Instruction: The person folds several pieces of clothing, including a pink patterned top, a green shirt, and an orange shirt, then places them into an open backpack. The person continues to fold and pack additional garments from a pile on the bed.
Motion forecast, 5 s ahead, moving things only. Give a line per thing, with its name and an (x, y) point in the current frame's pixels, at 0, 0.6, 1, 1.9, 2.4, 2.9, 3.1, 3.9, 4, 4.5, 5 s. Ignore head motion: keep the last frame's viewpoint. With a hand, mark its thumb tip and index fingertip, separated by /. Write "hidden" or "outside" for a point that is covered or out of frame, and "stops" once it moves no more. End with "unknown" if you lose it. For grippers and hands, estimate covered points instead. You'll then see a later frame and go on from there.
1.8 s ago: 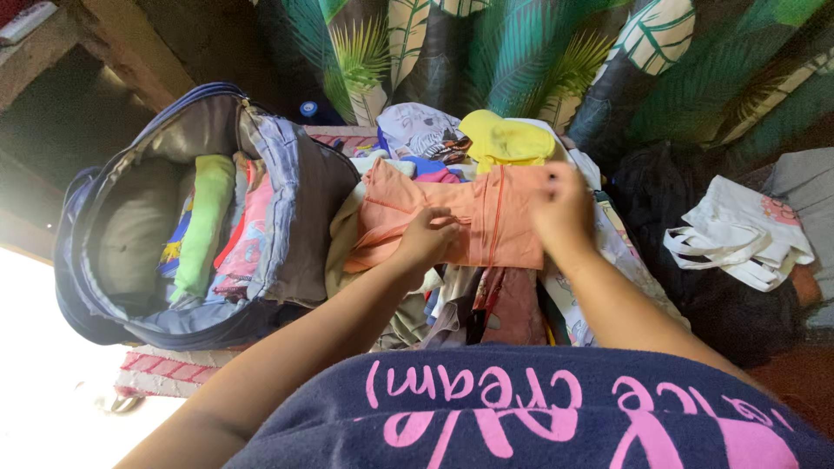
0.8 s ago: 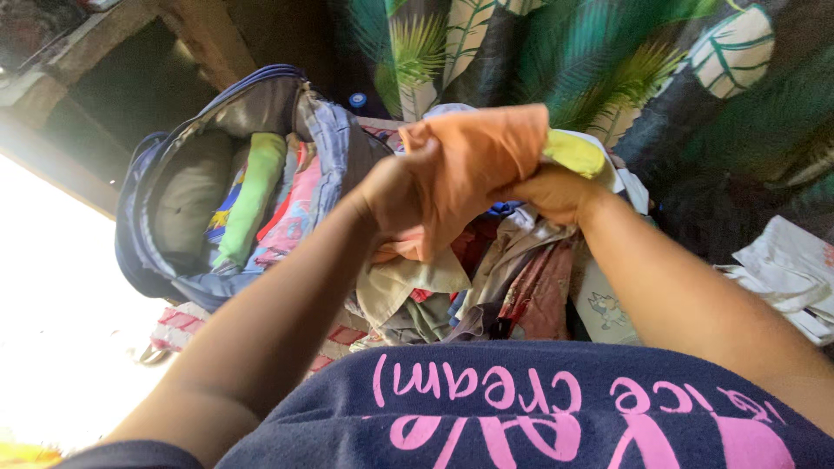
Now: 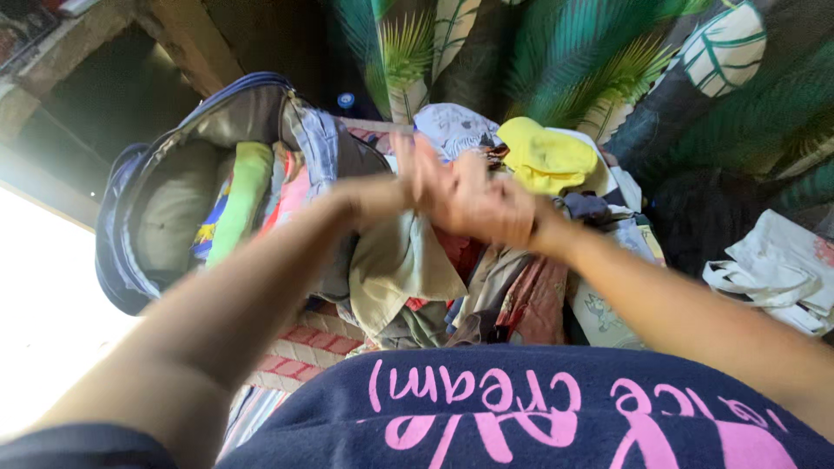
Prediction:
orange shirt: (459, 193) (446, 220) (446, 216) (450, 234) (451, 229) (452, 229) (450, 224) (425, 209) (433, 219) (442, 231) (221, 189)
left hand: (422, 181)/(452, 174) (408, 266)/(429, 249) (401, 258)/(405, 250) (413, 291)/(413, 279) (417, 262)/(412, 257) (426, 268)/(417, 262) (427, 224)/(422, 232) (392, 200)/(445, 189) (395, 208)/(450, 202) (474, 235)/(449, 197) (232, 170)/(226, 162)
right hand: (481, 231)/(482, 178) (497, 267)/(482, 253) (496, 236)/(490, 232) (491, 280)/(488, 272) (483, 251)/(484, 243) (487, 270)/(490, 252) (478, 242)/(495, 236) (448, 221)/(446, 210) (454, 207)/(452, 197) (459, 217)/(453, 207) (409, 221)/(424, 207)

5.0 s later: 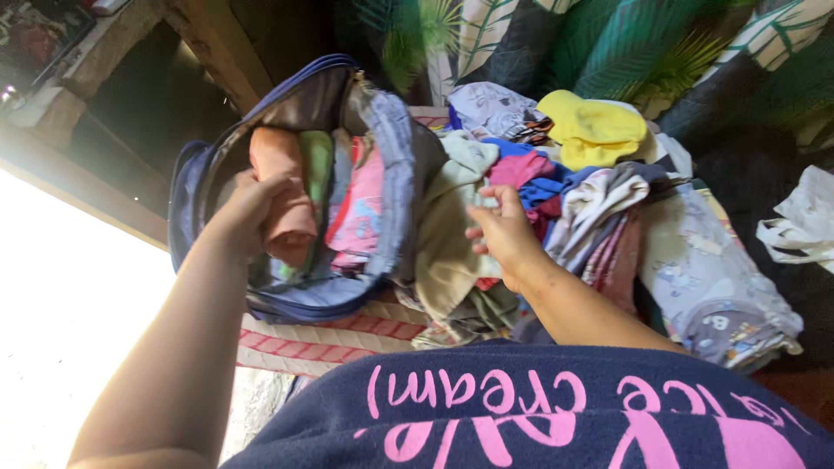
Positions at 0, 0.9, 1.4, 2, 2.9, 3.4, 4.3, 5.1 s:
orange shirt: (283, 193) (327, 198) (326, 207) (299, 190) (292, 188) stops
navy blue backpack: (306, 195) (306, 195) (306, 195) (306, 195) (310, 172) (330, 190) (315, 185) (302, 202)
left hand: (296, 172)/(281, 166) (320, 193)/(311, 177) (344, 192)/(339, 163) (335, 212)/(322, 175) (200, 176)/(210, 196) (326, 254)/(335, 276) (194, 138)/(203, 148) (375, 179)/(360, 129)
right hand: (471, 209)/(482, 195) (324, 187)/(324, 143) (359, 219)/(348, 178) (353, 236)/(331, 181) (373, 77)/(369, 59) (357, 114)/(350, 99) (407, 110)/(410, 104) (408, 208)/(421, 162)

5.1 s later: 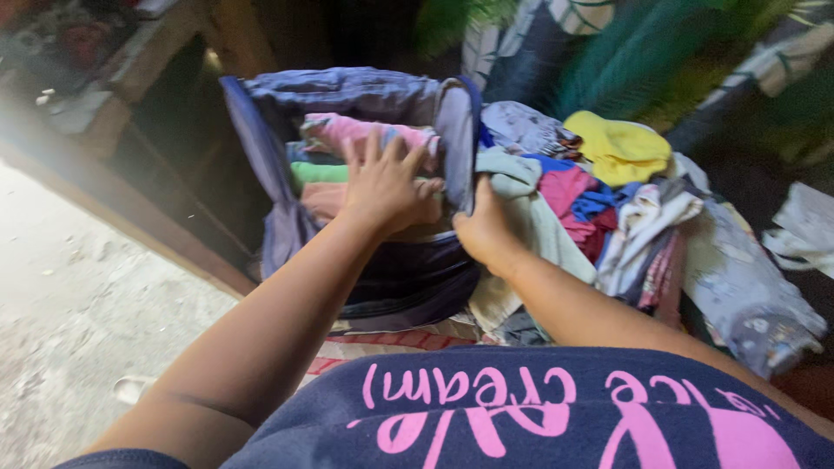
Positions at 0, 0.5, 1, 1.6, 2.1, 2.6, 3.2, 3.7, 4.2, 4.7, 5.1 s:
navy blue backpack: (365, 202) (373, 190) (481, 201) stops
pink patterned top with dark trim: (662, 280) (662, 280) (662, 280) (662, 280) (665, 310) (663, 286) (682, 283) (710, 140) (768, 92) (673, 236) (697, 170)
left hand: (439, 183)/(426, 132) (442, 207)/(424, 151) (435, 186)/(411, 152) (632, 280)/(628, 280) (618, 289)/(610, 286) (629, 272)/(609, 271) (675, 250)/(669, 231) (699, 28)/(674, 29) (557, 68)/(558, 31) (502, 246)/(508, 234) (523, 131)/(522, 136)
right hand: (458, 213)/(472, 168) (456, 229)/(471, 204) (597, 269)/(590, 263) (655, 292)/(649, 289) (614, 276)/(623, 289) (662, 278)/(669, 275) (710, 253)/(724, 200) (765, 177)/(772, 167) outside (825, 317)/(818, 307) (795, 229)/(780, 198)

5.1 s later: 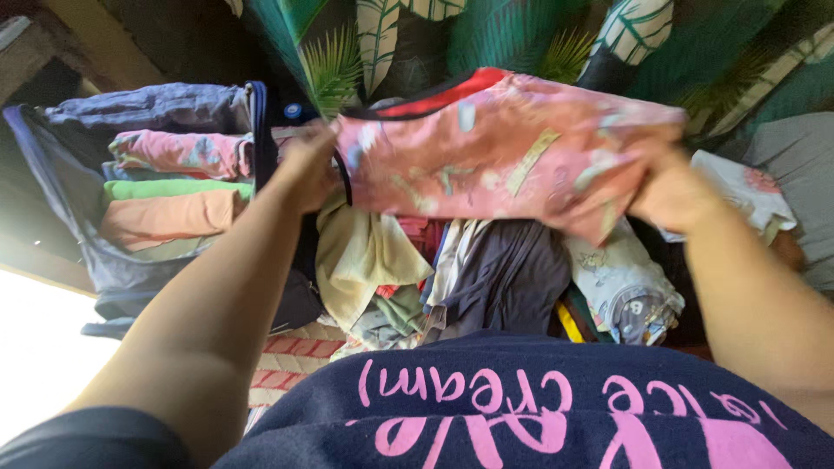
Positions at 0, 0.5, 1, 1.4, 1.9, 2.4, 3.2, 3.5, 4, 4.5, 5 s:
pink patterned top with dark trim: (502, 154) (482, 200) (462, 220) (447, 221) (491, 172) (404, 73) (413, 224) (415, 217) (415, 215) stops
left hand: (339, 136)/(346, 140) (339, 193)/(332, 162) (441, 256)/(448, 265) (433, 233)/(450, 250) (398, 161)/(428, 159) outside/(338, 2) (372, 287)/(379, 275) (361, 272)/(373, 258) (374, 276)/(370, 252) (375, 265)/(380, 254) (388, 255)/(384, 240)
right hand: (621, 198)/(607, 169) (618, 227)/(631, 190) (503, 153)/(502, 155) (462, 181)/(457, 178) (495, 86)/(483, 79) outside (474, 277)/(467, 267) (473, 255)/(472, 235) (455, 267)/(460, 244) (468, 261)/(464, 249) (459, 252)/(464, 239)

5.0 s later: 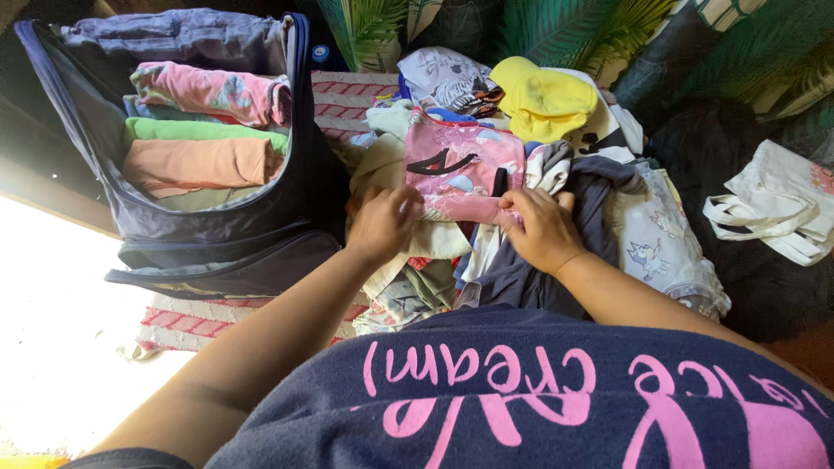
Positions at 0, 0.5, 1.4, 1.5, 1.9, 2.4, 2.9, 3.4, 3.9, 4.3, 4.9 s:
pink patterned top with dark trim: (464, 172) (464, 182) (463, 170) (463, 170) (468, 192) (467, 179) (445, 179) (449, 154) (421, 165) (373, 150) (256, 54)
cream towel: (384, 176) (384, 176) (384, 176) (384, 176) (384, 176) (384, 176) (378, 202) (371, 177) (338, 197) stops
left hand: (422, 218)/(419, 201) (406, 236)/(415, 214) (428, 216)/(429, 189) (432, 209)/(432, 185) (424, 219)/(430, 208) (429, 187)/(407, 161) (386, 217)/(380, 218) (396, 224)/(360, 194) (424, 139)/(435, 140) (383, 134)/(387, 128) (173, 52)/(165, 47)
right hand: (498, 221)/(505, 208) (506, 233)/(511, 221) (490, 220)/(488, 197) (490, 210)/(489, 192) (506, 219)/(490, 204) (459, 217)/(450, 196) (460, 207)/(453, 179) (474, 160)/(471, 148) (443, 162)/(430, 170) (390, 150)/(384, 146) (310, 64)/(289, 38)

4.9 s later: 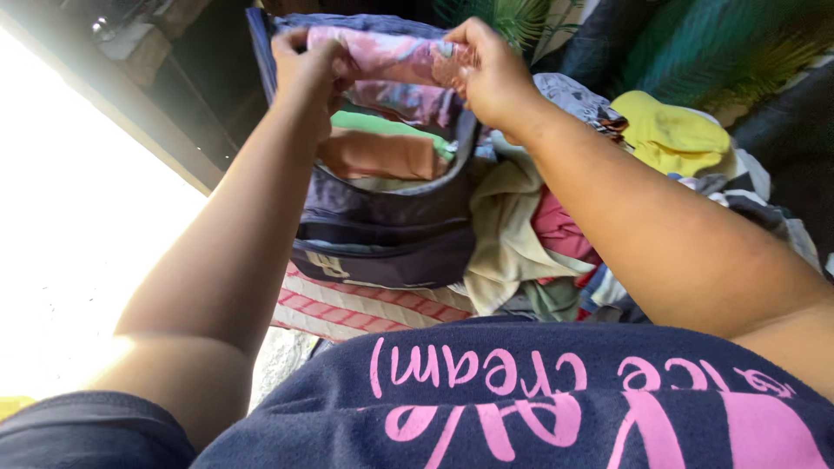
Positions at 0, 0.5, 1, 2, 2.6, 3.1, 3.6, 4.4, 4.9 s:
pink patterned top with dark trim: (391, 59) (383, 111) (379, 132) (337, 106) stops
dark red shirt: (604, 208) (604, 208) (604, 208) (567, 254) (630, 165) outside (632, 228) (619, 236) (621, 236)
folded clothes stack with pale blue cartoon print: outside outside outside outside outside outside (790, 320) (789, 321) (796, 326)
left hand: (337, 49)/(328, 44) (341, 114)/(341, 69) (401, 173)/(376, 123) (500, 218)/(514, 182) (549, 227)/(532, 200) (594, 93)/(604, 83) (511, 242)/(504, 229) (485, 239)/(454, 202) (483, 236)/(446, 194)
right hand: (459, 75)/(446, 49) (412, 109)/(406, 93) (398, 171)/(398, 139) (598, 202)/(600, 197) unknown

